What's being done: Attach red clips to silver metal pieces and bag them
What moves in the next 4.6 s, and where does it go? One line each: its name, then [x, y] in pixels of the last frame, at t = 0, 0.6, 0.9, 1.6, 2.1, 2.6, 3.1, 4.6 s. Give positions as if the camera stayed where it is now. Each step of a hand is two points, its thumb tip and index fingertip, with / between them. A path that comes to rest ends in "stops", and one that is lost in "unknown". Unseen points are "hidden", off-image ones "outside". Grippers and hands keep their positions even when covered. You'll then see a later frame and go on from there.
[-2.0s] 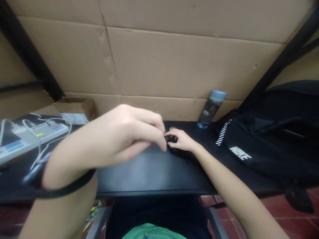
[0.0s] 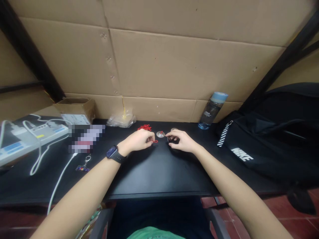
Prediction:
small red clip: [155, 142] [155, 142] [155, 141] [156, 142] [157, 142] [160, 135] [162, 143] [163, 140]
left hand: [151, 142]/[153, 143] [151, 143]/[153, 144] [150, 143]/[153, 143] [151, 143]/[154, 144] [152, 142]/[155, 143] [156, 135]/[161, 136] [158, 144]/[161, 145] [162, 140]/[163, 141]

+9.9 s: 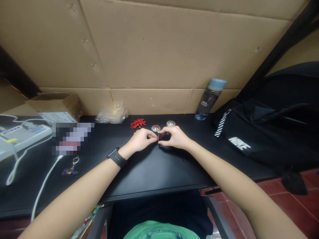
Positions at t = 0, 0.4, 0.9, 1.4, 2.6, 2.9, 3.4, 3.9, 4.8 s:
silver metal disc: [159, 137] [158, 137] [159, 138] [161, 141] [162, 138] [162, 141] [163, 139] [158, 136] [154, 124]
small red clip: [158, 138] [159, 139] [161, 139] [158, 140] [163, 136] [164, 138] [160, 136] [157, 134] [154, 123]
silver metal disc with red clip: [156, 128] [156, 128] [156, 128] [156, 128] [156, 128] [156, 128] [156, 128] [156, 128] [157, 119]
left hand: [157, 139]/[158, 140] [159, 141]/[156, 135] [160, 142]/[158, 131] [161, 149]/[161, 137] [157, 142]/[161, 138] [158, 145]/[166, 143] [161, 148]/[167, 140] [156, 144]/[160, 138] [154, 136]/[155, 127]
right hand: [160, 143]/[158, 135] [160, 143]/[158, 135] [161, 144]/[157, 136] [164, 143]/[165, 142] [165, 137]/[165, 137] [165, 135]/[166, 137] [164, 134]/[165, 135] [167, 131]/[166, 130] [171, 128]/[169, 127]

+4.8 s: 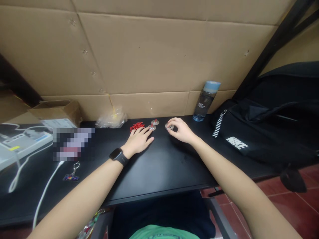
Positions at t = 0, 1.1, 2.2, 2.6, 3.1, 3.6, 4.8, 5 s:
silver metal disc: [169, 126] [168, 126] [168, 127] [159, 139] [160, 142] [161, 141] [158, 142] [157, 141]
left hand: [153, 139]/[154, 130] [154, 144]/[157, 137] [154, 144]/[157, 138] [140, 131]/[143, 126] [138, 129]/[140, 130] [140, 130]/[141, 131] [155, 140]/[158, 141] [154, 141]/[157, 142]
right hand: [169, 130]/[167, 129] [171, 130]/[168, 126] [171, 130]/[166, 126] [163, 139]/[161, 140] [165, 148]/[162, 146] [165, 147]/[159, 137] [166, 143]/[162, 141] [164, 145]/[159, 139]

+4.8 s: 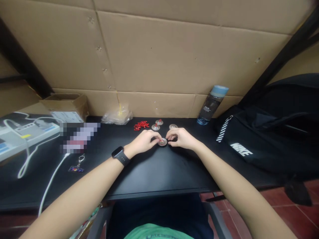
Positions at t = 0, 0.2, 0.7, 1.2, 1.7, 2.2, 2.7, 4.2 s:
silver metal disc: [162, 141] [162, 141] [161, 141] [161, 140] [159, 138] [158, 139] [156, 139] [159, 140]
small red clip: [159, 140] [161, 141] [160, 141] [160, 140] [158, 139] [152, 137] [151, 136] [159, 139]
left hand: [160, 140]/[163, 141] [159, 141]/[161, 142] [158, 141]/[160, 143] [158, 142]/[160, 143] [157, 141]/[158, 141] [148, 140]/[151, 139] [151, 139]/[151, 135] [160, 140]/[160, 139]
right hand: [170, 143]/[166, 141] [168, 146]/[164, 139] [163, 146]/[160, 138] [162, 145]/[160, 137] [160, 143]/[159, 136] [159, 142]/[156, 135] [157, 145]/[154, 136] [161, 146]/[159, 136]

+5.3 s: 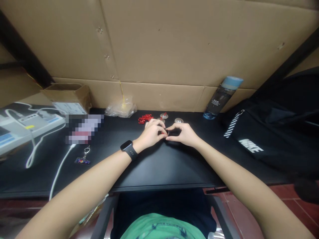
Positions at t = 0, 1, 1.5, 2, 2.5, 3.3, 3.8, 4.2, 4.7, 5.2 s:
left hand: [167, 136]/[166, 136] [165, 136]/[166, 138] [165, 137]/[165, 136] [164, 135]/[165, 136] [165, 132]/[162, 127] [166, 139]/[165, 126] [166, 142]/[166, 125] [166, 140]/[169, 131] [163, 140]/[168, 133] [165, 141]/[168, 138]
right hand: [167, 139]/[168, 132] [166, 142]/[166, 133] [166, 141]/[166, 133] [166, 141]/[166, 133] [165, 141]/[166, 133] [169, 140]/[167, 130] [168, 137]/[168, 136] [168, 137]/[168, 136] [171, 137]/[171, 137] [173, 133]/[173, 134]

